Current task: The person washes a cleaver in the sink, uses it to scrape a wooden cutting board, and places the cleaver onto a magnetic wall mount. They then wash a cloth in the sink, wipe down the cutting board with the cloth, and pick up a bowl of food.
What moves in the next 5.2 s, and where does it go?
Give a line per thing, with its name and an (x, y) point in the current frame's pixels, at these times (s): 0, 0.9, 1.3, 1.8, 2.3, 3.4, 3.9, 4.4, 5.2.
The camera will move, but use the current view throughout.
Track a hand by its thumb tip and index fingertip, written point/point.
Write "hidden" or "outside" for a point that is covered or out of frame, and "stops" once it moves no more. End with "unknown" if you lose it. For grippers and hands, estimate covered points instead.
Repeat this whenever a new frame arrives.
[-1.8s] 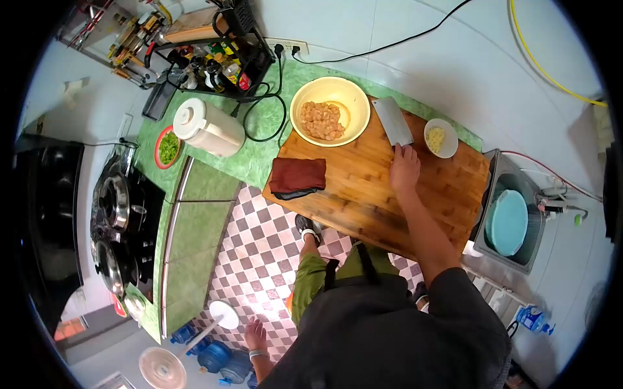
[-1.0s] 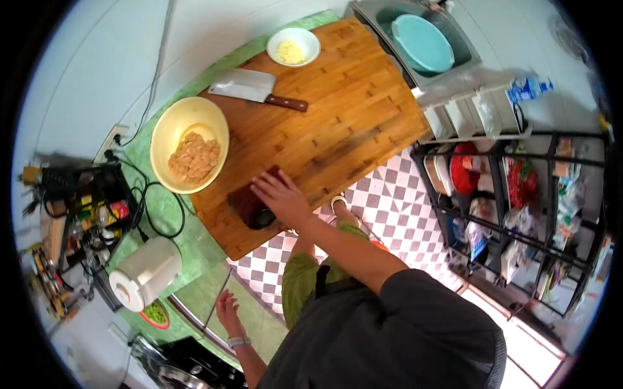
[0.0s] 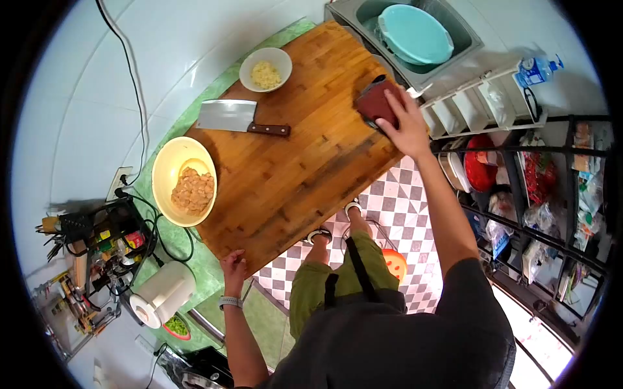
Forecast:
cleaver with wooden handle: (238, 118) (238, 118) (238, 118) (233, 121) (213, 123) (182, 320) (191, 305) (205, 330) (254, 287)
dark red cloth: (380, 103) (310, 91) (335, 54) (310, 133) (278, 118) (223, 229) (360, 142) (247, 264) (289, 173)
left hand: (244, 262)/(242, 254) (245, 258)/(243, 252) (243, 259)/(241, 254) (267, 136)/(257, 153) (233, 148)/(237, 157) (212, 348)/(219, 346) (216, 335)/(217, 331) (210, 330)/(214, 325) (269, 312)/(263, 314)
right hand: (383, 119)/(389, 91) (316, 108)/(309, 95) (351, 63)/(339, 52) (325, 149)/(309, 138) (294, 130)/(275, 116) (241, 243)/(229, 237) (369, 157)/(363, 141) (256, 273)/(245, 271) (133, 298)/(125, 294)

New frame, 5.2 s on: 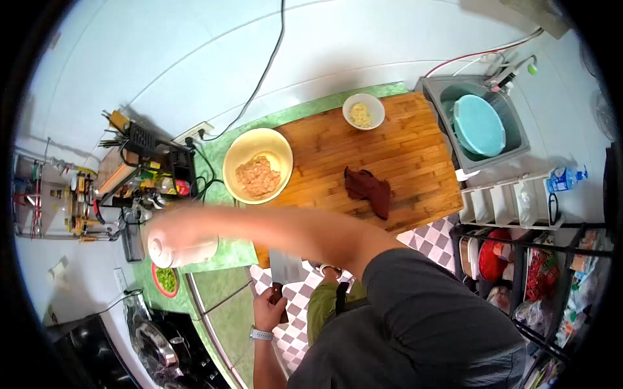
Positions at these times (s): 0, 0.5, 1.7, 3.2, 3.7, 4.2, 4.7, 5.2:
cleaver with wooden handle: (284, 271) (309, 241) (322, 157) (322, 157) (322, 157) (322, 157) (322, 157) (324, 151)
dark red cloth: (369, 191) (366, 181) (427, 158) (422, 160) stops
wooden cutting board: (350, 175) (350, 175) (350, 175) (338, 171) (324, 167) (316, 167) stops
yellow bowl of meat: (258, 165) (258, 165) (258, 165) (258, 165) (258, 165) (258, 165) (263, 149) (266, 148)
left hand: (285, 298)/(278, 299) (302, 276)/(293, 276) (318, 243)/(310, 239) (272, 255)/(280, 256) (266, 252)/(271, 253) (266, 346)/(268, 341) (284, 352)/(288, 348) (260, 341)/(263, 338)
right hand: (186, 223)/(176, 216) (362, 202)/(349, 186) (431, 172)/(421, 159) (401, 220)/(400, 217) (365, 171)/(366, 172) (267, 185)/(275, 194) (292, 168)/(290, 170) (319, 193)/(332, 186)

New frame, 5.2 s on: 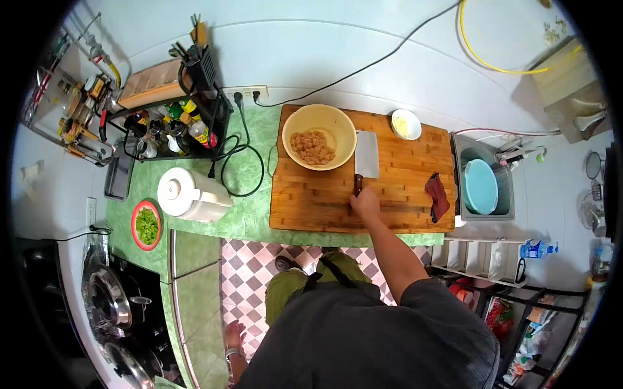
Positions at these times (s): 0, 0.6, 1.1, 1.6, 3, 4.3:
cleaver with wooden handle: (365, 160) (479, 213) (447, 190) (66, 205) (30, 182) (32, 182)
left hand: (235, 324)/(237, 321) (273, 351)/(275, 349) (231, 340)/(233, 336) (241, 365)/(237, 363) (162, 341)/(165, 339) (124, 341)/(119, 338)
right hand: (352, 194)/(363, 193) (482, 219)/(471, 219) (416, 257)/(418, 255) (76, 245)/(75, 238) (29, 210)/(33, 211) (218, 282)/(212, 271)

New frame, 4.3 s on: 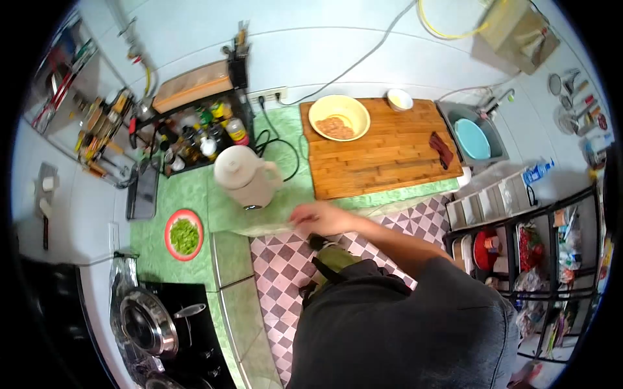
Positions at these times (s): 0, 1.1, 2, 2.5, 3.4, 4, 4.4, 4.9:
dark red cloth: (441, 149) (456, 149) (467, 144) (474, 146) (472, 144) (475, 134) (469, 140) (476, 135)
left hand: (175, 362)/(168, 361) (359, 242)/(358, 241) (476, 138)/(473, 138) (471, 142)/(460, 143) (470, 138)/(467, 142) (470, 135)/(473, 137) (471, 138)/(466, 142) (471, 133)/(474, 134)
right hand: (301, 229)/(292, 221) (460, 148)/(456, 145) (472, 153)/(467, 148) (476, 138)/(475, 140) (472, 140)/(478, 140) (476, 131)/(474, 132) (471, 140)/(474, 139) (478, 132)/(477, 134)

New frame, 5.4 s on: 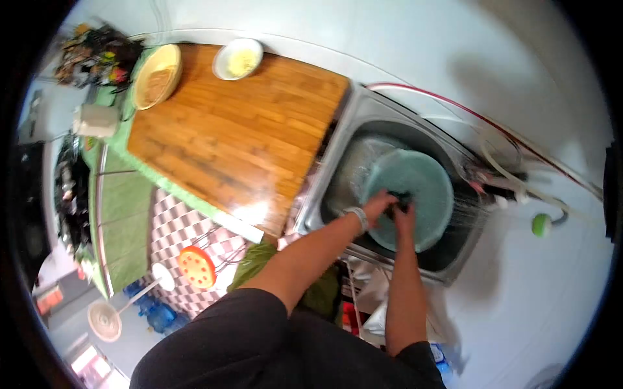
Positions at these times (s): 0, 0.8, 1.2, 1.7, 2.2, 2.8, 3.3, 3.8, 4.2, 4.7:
dark red cloth: (399, 202) (400, 205) (394, 216) (420, 221) (409, 195) (427, 225) (418, 223) (407, 213) (423, 249) (407, 211)
left hand: (398, 198)/(390, 193) (392, 202)/(387, 193) (404, 194)/(403, 202) (439, 215)/(442, 211) (419, 185)/(414, 180) (457, 195)/(453, 195) (447, 198)/(439, 196) (422, 188)/(414, 187) (461, 245)/(454, 242) (418, 182)/(409, 183)
right hand: (394, 204)/(406, 198) (403, 198)/(419, 200) (406, 210)/(402, 205) (431, 220)/(410, 208) (398, 215)/(408, 204) (458, 224)/(431, 202) (405, 226)/(403, 216) (393, 214)/(406, 199) (419, 251)/(407, 242) (387, 220)/(399, 204)

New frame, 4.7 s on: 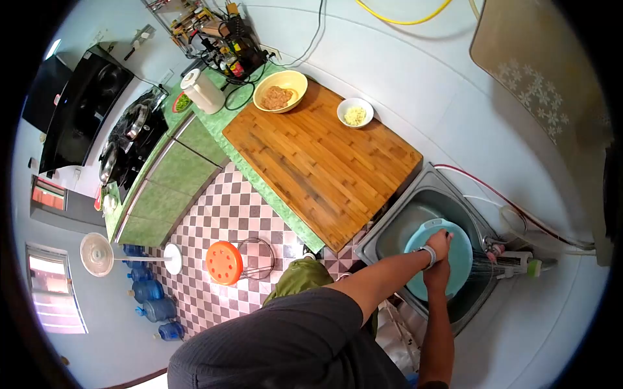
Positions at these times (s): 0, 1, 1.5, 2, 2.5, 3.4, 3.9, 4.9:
dark red cloth: (440, 256) (326, 204) (261, 178) (264, 192) (303, 218) (328, 201) (273, 139) (265, 151)
left hand: (453, 235)/(445, 237) (316, 189)/(332, 194) (250, 162)/(267, 161) (256, 174)/(272, 159) (299, 210)/(312, 202) (177, 212)/(184, 212) (174, 174)/(180, 175) (185, 144)/(191, 143)
right hand: (425, 259)/(436, 249) (350, 206)/(347, 194) (259, 176)/(273, 158) (316, 189)/(327, 179) (319, 220)/(303, 206) (319, 207)/(324, 189) (263, 133)/(272, 125) (257, 150)/(264, 140)

